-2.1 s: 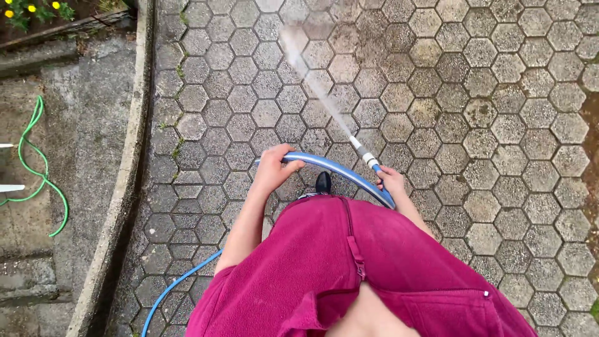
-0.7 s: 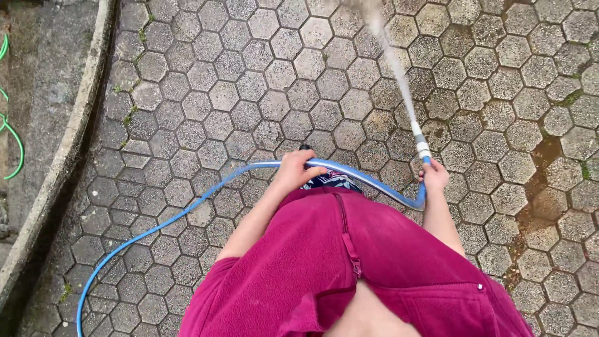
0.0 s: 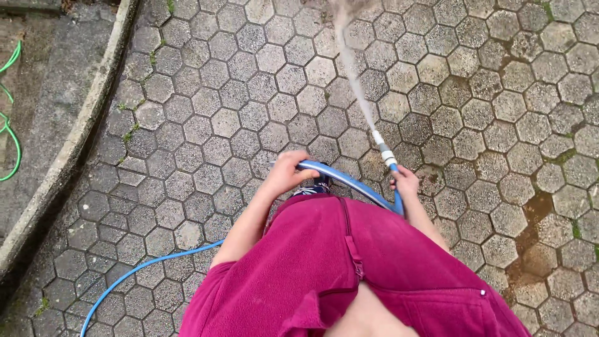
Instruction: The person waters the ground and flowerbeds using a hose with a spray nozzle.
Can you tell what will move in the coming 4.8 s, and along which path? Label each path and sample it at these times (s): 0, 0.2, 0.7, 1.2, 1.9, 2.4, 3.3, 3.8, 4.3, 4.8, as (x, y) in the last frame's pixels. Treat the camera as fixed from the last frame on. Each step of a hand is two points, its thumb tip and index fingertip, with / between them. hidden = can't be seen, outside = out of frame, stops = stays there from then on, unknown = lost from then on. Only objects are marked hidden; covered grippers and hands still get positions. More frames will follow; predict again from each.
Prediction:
blue garden hose with spray nozzle: (352, 182) (334, 156) (407, 141) (479, 114) (490, 103) (453, 94) (391, 76) (332, 81) (332, 56) (307, 36)
left hand: (321, 176)/(313, 162) (302, 147)/(293, 133) (389, 120)/(378, 108) (479, 95)/(462, 83) (478, 90)/(458, 78) (443, 88)/(422, 80) (349, 60)/(334, 55) (297, 60)/(284, 57) (281, 47)/(267, 47) (268, 10)/(255, 13)
right hand: (394, 173)/(398, 167) (369, 155)/(371, 150) (450, 140)/(457, 138) (511, 101)/(515, 96) (526, 61)/(528, 56) (486, 66)/(477, 77) (437, 32)/(431, 40) (376, 71)/(372, 80) (382, 5)/(379, 11) (350, 27)/(346, 37)

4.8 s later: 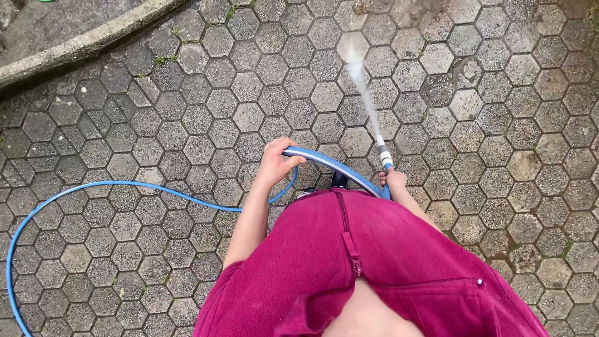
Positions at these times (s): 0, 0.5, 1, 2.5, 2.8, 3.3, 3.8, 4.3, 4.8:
blue garden hose with spray nozzle: (341, 168) (362, 151) (291, 90) outside outside outside outside outside outside
left hand: (308, 161)/(297, 150) (318, 138)/(307, 128) (227, 76)/(220, 73) outside outside outside outside outside outside
right hand: (391, 168)/(382, 173) (428, 134)/(418, 137) (363, 90)/(361, 91) outside (301, 20)/(295, 22) outside outside outside outside

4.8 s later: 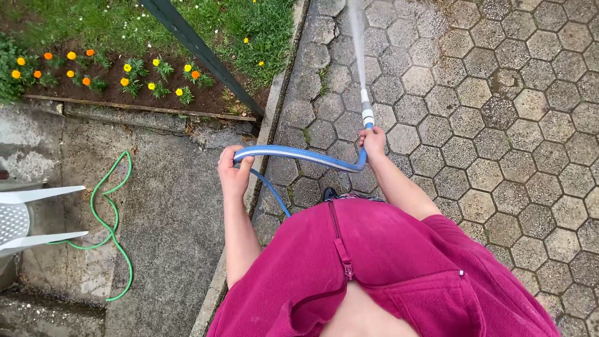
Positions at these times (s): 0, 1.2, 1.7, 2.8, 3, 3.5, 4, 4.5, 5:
blue garden hose with spray nozzle: (307, 155) (472, 201) (507, 176) (474, 70) (475, 58) outside outside (460, 11) outside
left hand: (253, 155)/(244, 151) (467, 185)/(457, 174) (506, 160)/(492, 148) (455, 41)/(445, 41) (459, 23)/(448, 24) outside outside outside outside
right hand: (366, 131)/(366, 129) (502, 210)/(502, 205) (542, 171)/(539, 167) (510, 78)/(510, 77) (506, 65)/(508, 64) (532, 12)/(524, 16) (491, 46)/(489, 52) (470, 30)/(465, 35) (427, 36)/(425, 44)

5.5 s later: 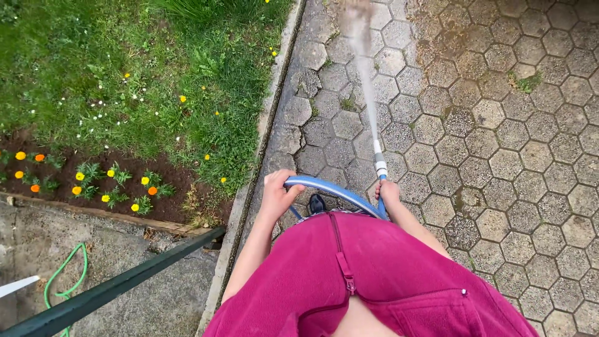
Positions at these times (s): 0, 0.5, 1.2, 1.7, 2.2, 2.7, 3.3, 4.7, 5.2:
blue garden hose with spray nozzle: (339, 190) (335, 176) (351, 127) (350, 114) (341, 108) (403, 144) (504, 236) outside outside
left hand: (306, 188)/(296, 179) (300, 165)/(290, 158) (326, 110)/(314, 109) (318, 96)/(311, 96) (300, 89)/(298, 88) (366, 111)/(362, 110) (495, 191)/(480, 190) (588, 123)/(573, 128) outside
right hand: (380, 182)/(376, 185) (365, 177)/(361, 181) (381, 125)/(378, 130) (384, 103)/(379, 108) (382, 110)/(377, 114) (433, 158)/(430, 157) (537, 249)/(536, 248) outside outside

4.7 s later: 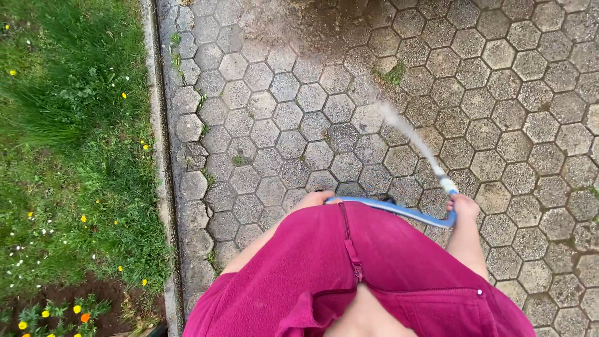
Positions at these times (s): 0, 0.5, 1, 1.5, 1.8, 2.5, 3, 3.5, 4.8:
blue garden hose with spray nozzle: (397, 209) (485, 181) (594, 174) outside outside outside outside outside outside
left hand: (338, 201)/(336, 202) (443, 170)/(430, 175) (565, 145)/(545, 145) outside outside outside outside outside outside
right hand: (450, 195)/(452, 195) (510, 160)/(507, 155) outside outside outside outside outside outside outside

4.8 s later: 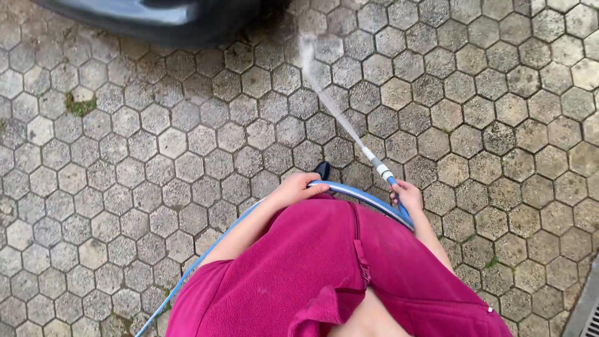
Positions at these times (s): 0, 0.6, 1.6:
blue garden hose with spray nozzle: (365, 197) (436, 185) outside
left hand: (326, 187)/(319, 188) (397, 159)/(392, 161) (574, 158)/(569, 152)
right hand: (393, 182)/(395, 179) (469, 196)/(470, 198) outside

